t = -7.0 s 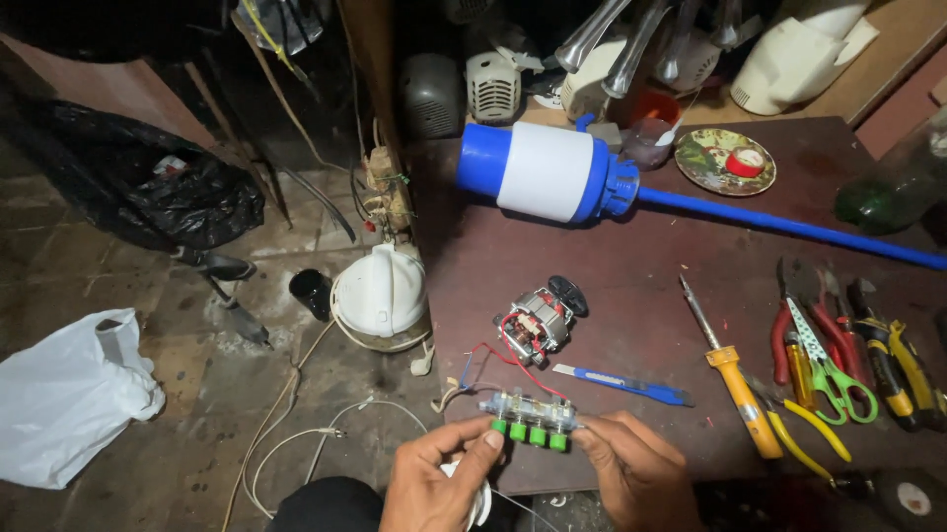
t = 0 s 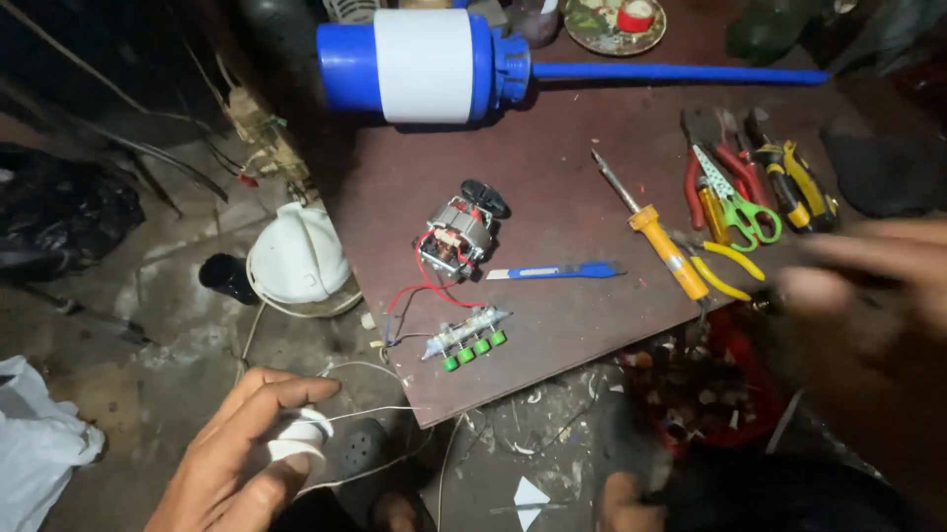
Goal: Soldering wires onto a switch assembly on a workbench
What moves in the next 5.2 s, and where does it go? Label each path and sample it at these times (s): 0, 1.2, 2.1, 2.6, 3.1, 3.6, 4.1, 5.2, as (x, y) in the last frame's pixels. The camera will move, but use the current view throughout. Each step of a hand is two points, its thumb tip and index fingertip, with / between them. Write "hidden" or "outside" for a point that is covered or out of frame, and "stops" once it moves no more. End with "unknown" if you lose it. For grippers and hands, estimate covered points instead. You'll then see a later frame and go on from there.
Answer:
switch assembly with green buttons: (468, 338) (468, 338) (468, 338) (462, 338) (460, 339) (448, 343) stops
blue utility knife: (555, 272) (555, 272) (555, 272) (541, 269) (559, 290) (527, 338) (509, 337) (509, 335)
white spool of solder wire: (296, 443) (467, 452) (400, 448) (409, 398) (414, 389) (385, 377) stops
left hand: (296, 463)/(334, 394) (472, 471)/(470, 428) (445, 429)/(419, 464) (444, 381)/(405, 368) (442, 369)/(416, 353) (420, 368)/(415, 336) stops
right hand: (798, 274)/(801, 251) (505, 436)/(484, 424) (510, 368)/(516, 351) (557, 292)/(553, 269) (574, 311)/(584, 297) (561, 367)/(548, 339) (548, 361)/(529, 339) (546, 352)/(524, 343)

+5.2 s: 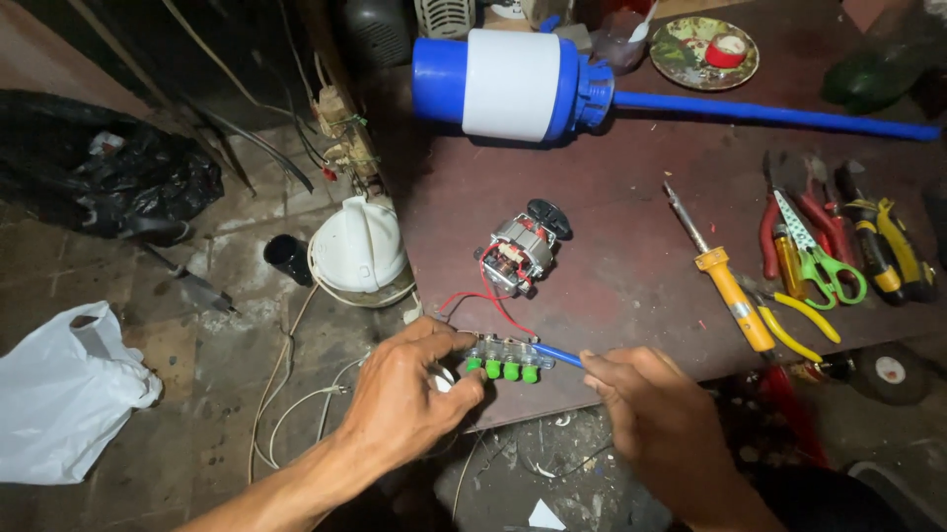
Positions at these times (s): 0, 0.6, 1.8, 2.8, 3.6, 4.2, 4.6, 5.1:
right hand: (605, 383)/(583, 370) (592, 380)/(578, 360) (587, 384)/(579, 365) (595, 385)/(579, 375) (593, 392)/(582, 368) (588, 388)/(579, 370) stops

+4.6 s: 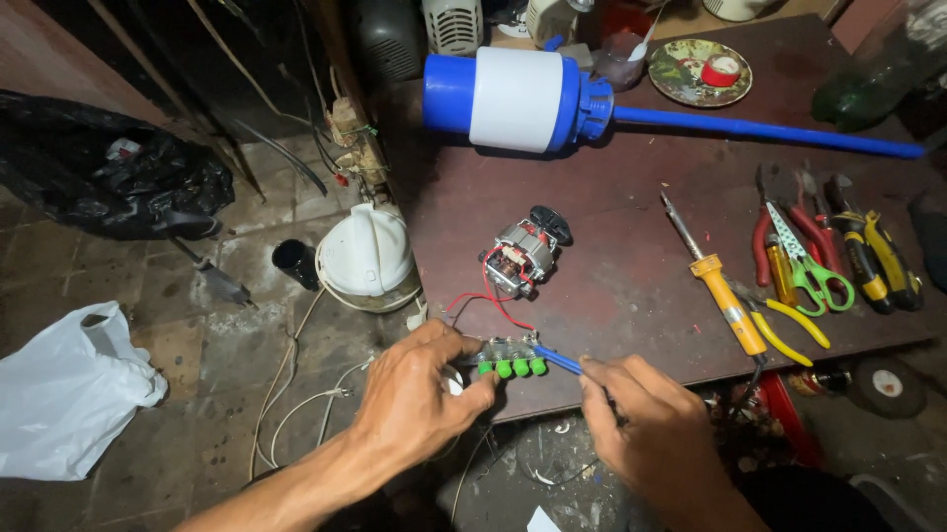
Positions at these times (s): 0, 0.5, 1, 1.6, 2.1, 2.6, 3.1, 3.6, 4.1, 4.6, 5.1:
blue utility knife: (570, 364) (567, 369) (584, 361) (617, 342) stops
red toothbrush: (809, 225) (809, 225) (809, 225) (809, 225) (818, 229) (825, 182) (869, 227) (618, 375) (575, 361) (563, 358) (581, 358)
left hand: (491, 379)/(477, 351) (490, 380)/(478, 351) (488, 382)/(476, 352) (487, 389)/(462, 353) (484, 392)/(464, 361) (487, 395)/(460, 363) (487, 394)/(465, 364) (484, 382)/(470, 352) (486, 387)/(475, 370) (488, 392)/(482, 369) (487, 390)/(473, 365)
right hand: (587, 380)/(582, 363) (583, 382)/(575, 366) (605, 374)/(598, 363) (795, 274)/(769, 276) (831, 208)/(831, 217) (820, 141)/(848, 165) (896, 213)/(878, 198) (634, 400)/(644, 395) (598, 383)/(591, 353) (580, 377)/(579, 359) (600, 372)/(612, 367)

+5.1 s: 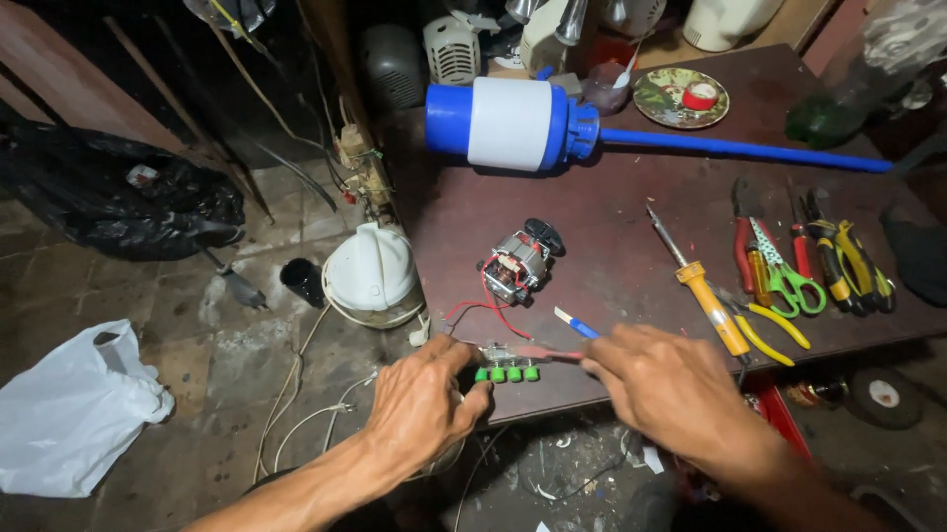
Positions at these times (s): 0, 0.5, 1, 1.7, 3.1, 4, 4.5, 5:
red toothbrush: (571, 355) (561, 354) (539, 349) (546, 354) (653, 338) (549, 343) (623, 312) (618, 317)
white spool of solder wire: (457, 393) (460, 395) (460, 393) (462, 394) (449, 381) (457, 391) (453, 392) (423, 385)
left hand: (484, 387)/(471, 365) (483, 385)/(467, 368) (488, 384)/(469, 376) (488, 385)/(469, 377) (499, 379)/(479, 369) (494, 382)/(480, 372) (494, 394)/(479, 372) (435, 311)/(423, 352)
right hand: (589, 368)/(600, 363) (579, 368)/(586, 362) (549, 367)/(567, 362) (562, 372)/(574, 363) (676, 363)/(672, 343) (575, 359)/(574, 356) (643, 344)/(637, 323) (642, 346)/(629, 325)

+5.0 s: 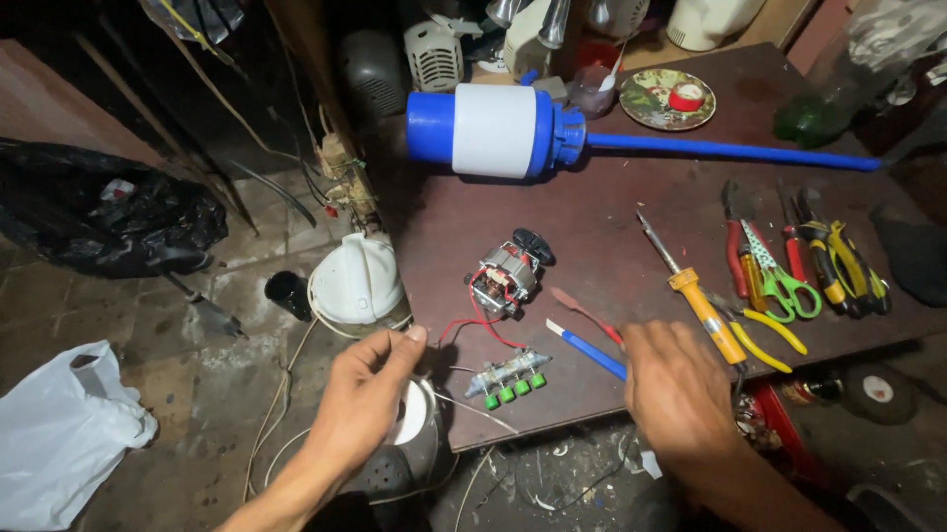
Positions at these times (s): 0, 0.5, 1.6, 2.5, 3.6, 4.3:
white spool of solder wire: (410, 412) (430, 415) (430, 423) (428, 405) (423, 397) hidden
left hand: (420, 332)/(409, 377) (458, 414)/(443, 403) (461, 392)/(463, 380) (458, 381)/(451, 390) (458, 371)/(464, 346) (482, 355)/(493, 344)
right hand: (637, 359)/(623, 337) (591, 383)/(575, 359) (544, 363)/(541, 353) (556, 352)/(550, 346) (543, 375)/(539, 377) (540, 373)/(536, 380)

